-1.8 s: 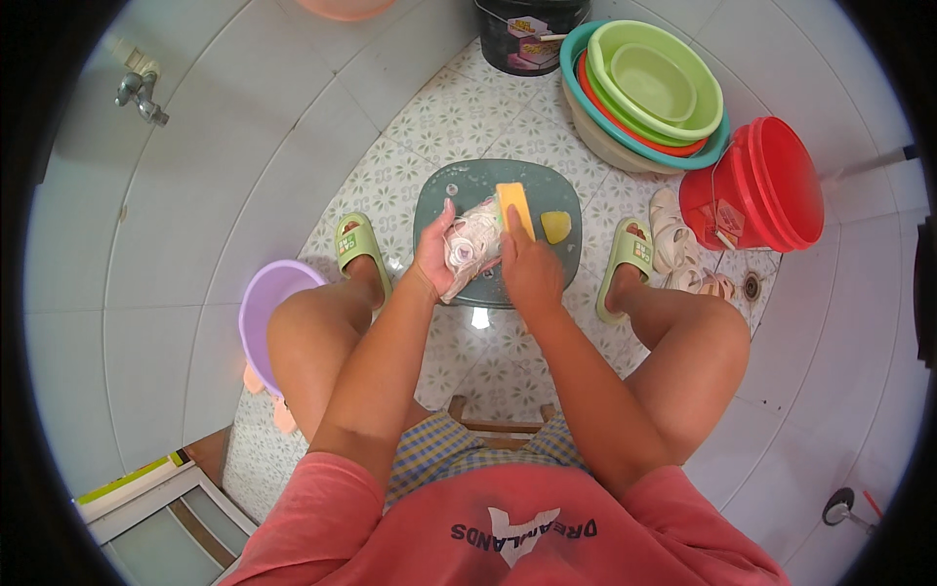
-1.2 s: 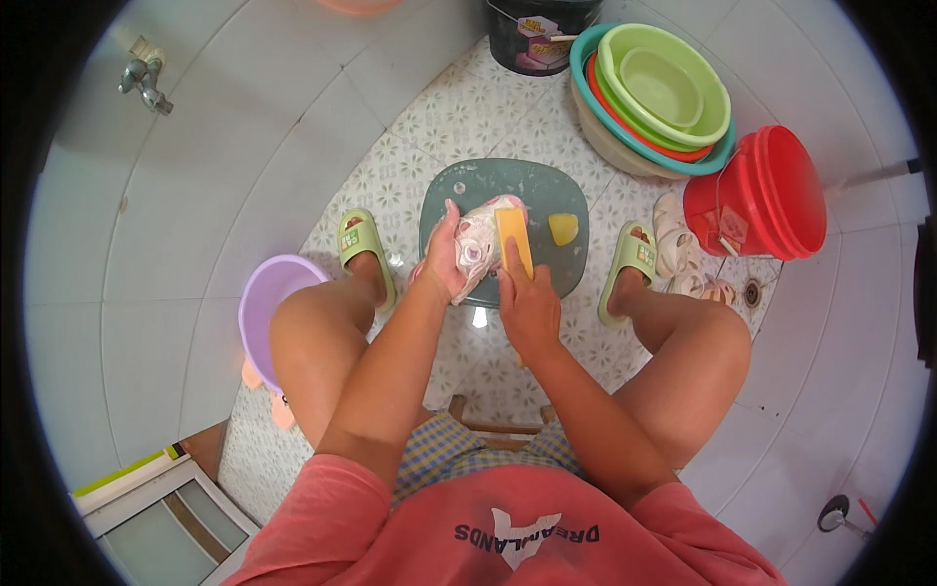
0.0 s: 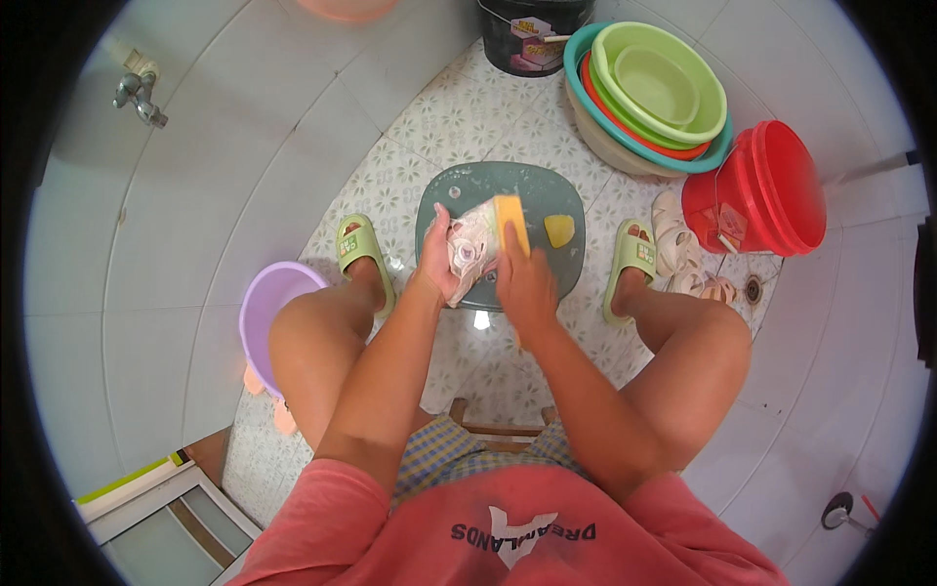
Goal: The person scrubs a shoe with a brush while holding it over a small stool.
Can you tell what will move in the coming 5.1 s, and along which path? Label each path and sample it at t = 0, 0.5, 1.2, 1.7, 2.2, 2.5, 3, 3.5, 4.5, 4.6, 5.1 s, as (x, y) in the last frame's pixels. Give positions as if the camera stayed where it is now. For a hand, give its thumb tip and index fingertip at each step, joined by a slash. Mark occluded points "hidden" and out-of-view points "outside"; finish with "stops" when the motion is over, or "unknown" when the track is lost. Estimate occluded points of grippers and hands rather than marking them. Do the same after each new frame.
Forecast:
pink and white child's shoe: (473, 245) (477, 244) (470, 246) (476, 242) (467, 240) (468, 241) (462, 244) (459, 248) (463, 246) (461, 246) (449, 253)
yellow scrub brush: (512, 240) (523, 217) (504, 237) (535, 231) (522, 242) (523, 265) (531, 249) (529, 219) (547, 253) (541, 269) (526, 254)
left hand: (436, 204)/(488, 215) (438, 202)/(492, 215) (440, 205)/(494, 213) (483, 227)/(492, 227) (486, 223)/(480, 224) (481, 222)/(479, 222) (479, 235)/(478, 234) (480, 240)/(479, 237) (484, 237)/(483, 236) (472, 235)/(472, 236) (462, 240)/(465, 243)
right hand: (502, 256)/(513, 226) (510, 230)/(523, 202) (493, 263)/(500, 231) (521, 236)/(534, 205) (508, 250)/(528, 220) (515, 265)/(530, 239) (523, 254)/(539, 225) (517, 242)/(532, 209) (548, 259)/(553, 240) (541, 280)/(547, 257) (523, 276)/(534, 244)

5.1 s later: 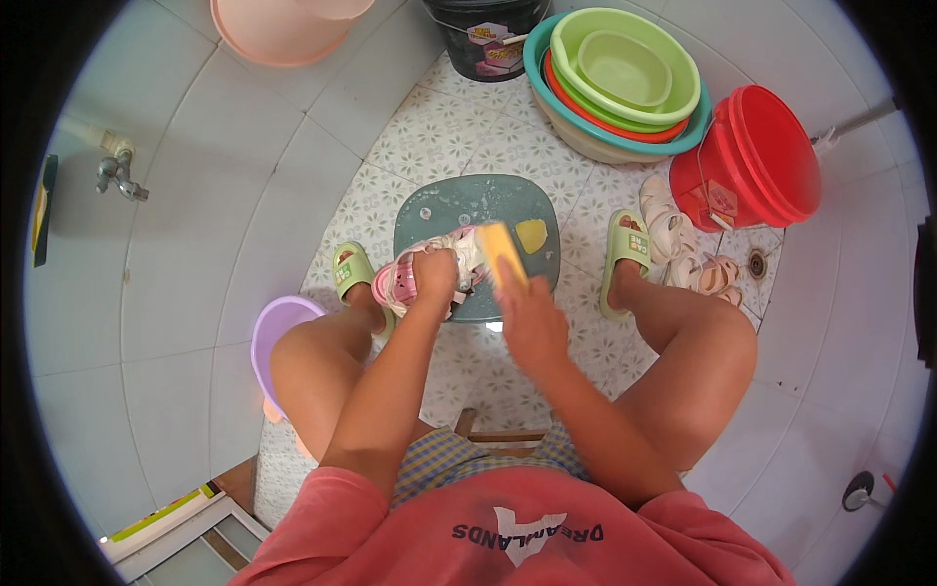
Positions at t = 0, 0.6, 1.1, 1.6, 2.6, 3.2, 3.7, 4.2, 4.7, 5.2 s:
pink and white child's shoe: (436, 268) (439, 267) (442, 263) (443, 263) (454, 253) (445, 246) (433, 252) (441, 255) (442, 257) (451, 267)
yellow scrub brush: (504, 264) (502, 237) (503, 232) (516, 214) (519, 252) (508, 254) (465, 272) (488, 256) (479, 234) (500, 285)
left hand: (447, 254)/(451, 256) (462, 271)/(462, 278) (461, 268)/(463, 273) (458, 262)/(461, 270) (449, 228)/(467, 223) (452, 263)/(447, 244) (441, 263)/(444, 229) (433, 238)/(440, 229) (433, 231)/(443, 231) (462, 239)/(459, 237)
right hand: (502, 286)/(511, 252) (497, 240)/(497, 223) (506, 227)/(501, 219) (507, 232)/(510, 209) (511, 261)/(524, 227) (508, 256)/(508, 241) (465, 301)/(469, 260) (482, 280)/(487, 245) (472, 257)/(477, 219) (494, 302)/(505, 272)

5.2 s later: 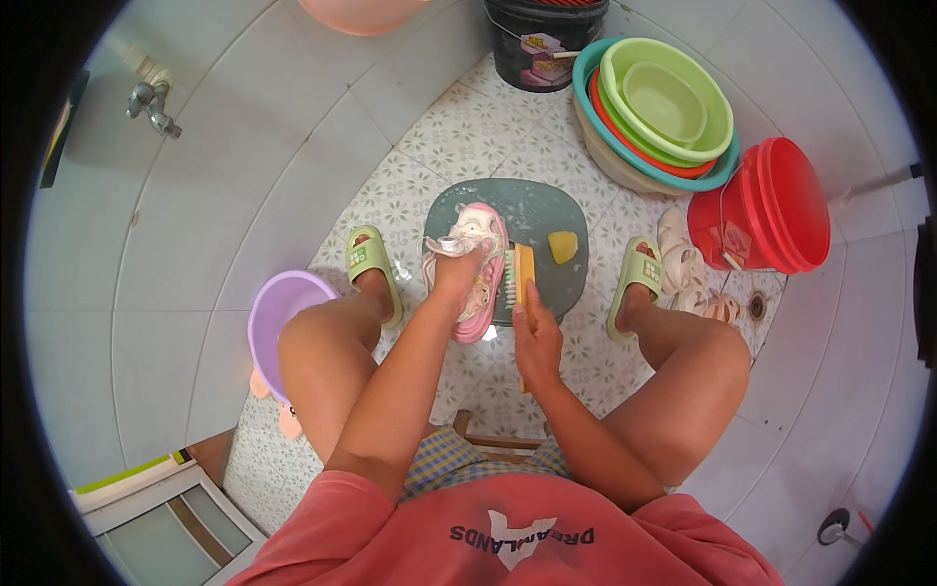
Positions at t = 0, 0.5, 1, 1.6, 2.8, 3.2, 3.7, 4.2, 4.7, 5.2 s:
yellow scrub brush: (523, 293) (518, 233) (520, 296) (517, 287) (515, 305) (507, 242) (508, 242) (538, 241) (564, 246) (569, 262)
left hand: (490, 243)/(487, 240) (490, 244)/(486, 240) (485, 259)/(475, 242) (483, 256)/(477, 235) (476, 258)/(473, 233) (490, 262)/(488, 238) (487, 262)/(484, 239) (487, 252)/(482, 230) (498, 313)/(493, 309) (506, 292)/(511, 298)
right hand: (515, 309)/(528, 281) (512, 246)/(521, 221) (509, 323)/(530, 290) (512, 318)/(527, 273) (509, 332)/(526, 304) (500, 274)/(515, 240) (502, 278)/(517, 238) (522, 262)/(530, 245) (548, 247)/(546, 255) (553, 248)/(545, 266)

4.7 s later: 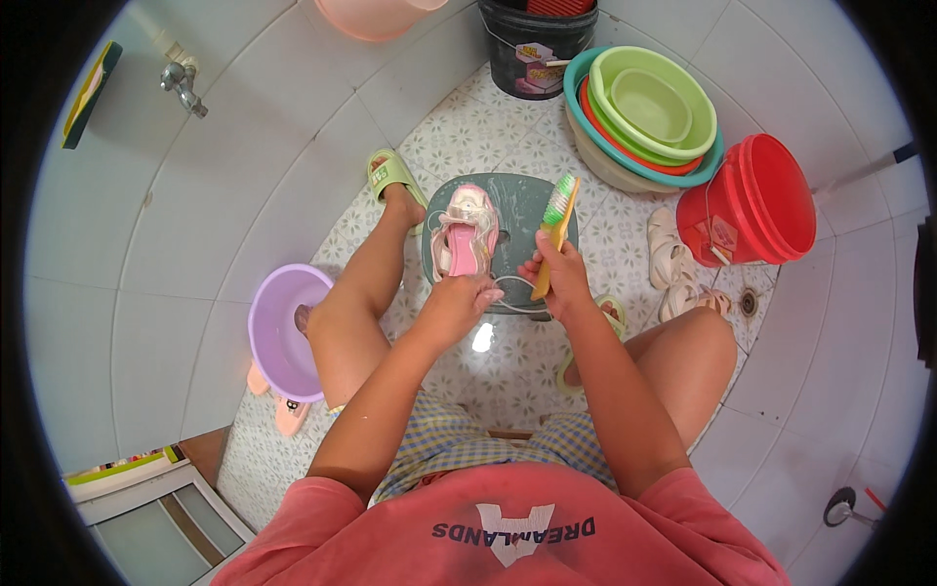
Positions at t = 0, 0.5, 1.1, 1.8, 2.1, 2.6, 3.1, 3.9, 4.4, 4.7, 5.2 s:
yellow scrub brush: (556, 233) (561, 246) (578, 222) (518, 248) (504, 235) (507, 221) (511, 258) (509, 231) (510, 236) (496, 260) (496, 237)
left hand: (495, 293)/(491, 290) (502, 272)/(507, 279) (521, 328)/(515, 332) (487, 238)/(480, 226) (481, 247)/(474, 228) (480, 248)/(477, 227) (481, 224)/(476, 223) (475, 226)/(470, 224) (471, 213)/(471, 228) (467, 214)/(466, 228) (464, 213)/(474, 227)
right hand: (542, 233)/(540, 243) (546, 232)/(539, 251) (557, 214)/(555, 224) (508, 275)/(529, 246) (502, 259)/(511, 237) (504, 247)/(512, 224) (507, 280)/(514, 249) (503, 255)/(510, 224) (503, 253)/(511, 228) (495, 277)/(502, 249) (495, 267)/(498, 236)

